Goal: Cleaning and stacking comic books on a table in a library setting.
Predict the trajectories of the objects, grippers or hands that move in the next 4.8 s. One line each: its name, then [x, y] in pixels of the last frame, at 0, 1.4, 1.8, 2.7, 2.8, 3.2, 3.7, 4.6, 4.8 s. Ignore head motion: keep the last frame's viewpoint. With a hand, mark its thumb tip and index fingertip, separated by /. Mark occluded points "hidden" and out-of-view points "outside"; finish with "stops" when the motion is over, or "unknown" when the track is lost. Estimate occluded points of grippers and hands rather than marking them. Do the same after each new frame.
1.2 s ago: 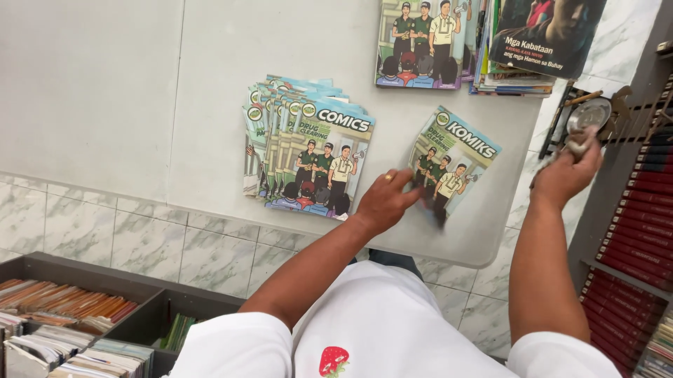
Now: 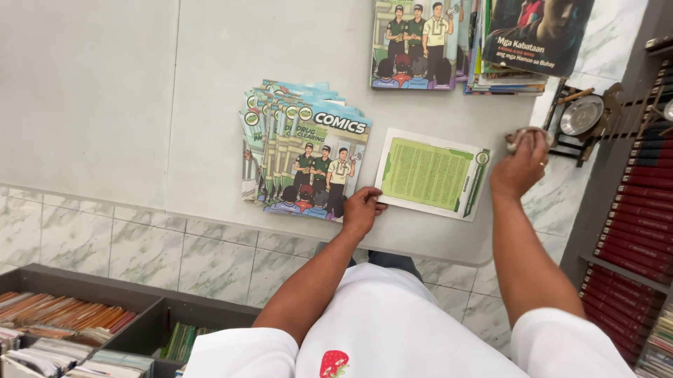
Komiks comic book: [433, 174] [389, 141] [309, 158] [307, 164] stops
Komiks comic book: [414, 37] [414, 37] [414, 37] [411, 38] [411, 38] [409, 42] [411, 55] [428, 171] [425, 173]
brownish cleaning rag: [526, 140] [537, 91] [340, 139] [410, 137] [410, 137] [411, 138] [424, 139] [451, 119] [470, 125]
left hand: [374, 199]/[382, 193] [313, 171]/[314, 162] [266, 194]/[255, 190] [383, 83]/[358, 79] [379, 82]/[359, 78] [370, 80]/[360, 77] [362, 104]/[359, 101] [370, 197]/[370, 188] [370, 198]/[373, 188]
right hand: [522, 143]/[523, 130] [533, 98]/[555, 69] [345, 150]/[337, 134] [402, 156]/[396, 143] [402, 157]/[396, 143] [404, 158]/[397, 142] [421, 152]/[414, 140] [446, 130]/[444, 109] [468, 120]/[469, 110]

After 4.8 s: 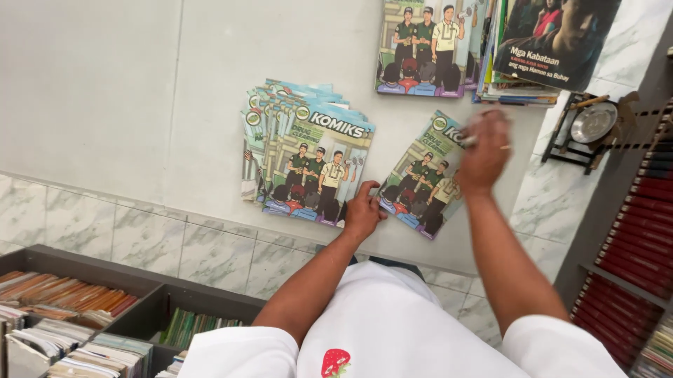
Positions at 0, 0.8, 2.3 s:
Komiks comic book: [432, 175] [454, 187] [438, 181]
brownish cleaning rag: [481, 129] [571, 169] [384, 170]
left hand: [377, 200]/[380, 190] [411, 204]/[409, 207] [378, 202]/[377, 204]
right hand: [479, 124]/[480, 114] [561, 172]/[578, 154] [385, 189]/[373, 174]

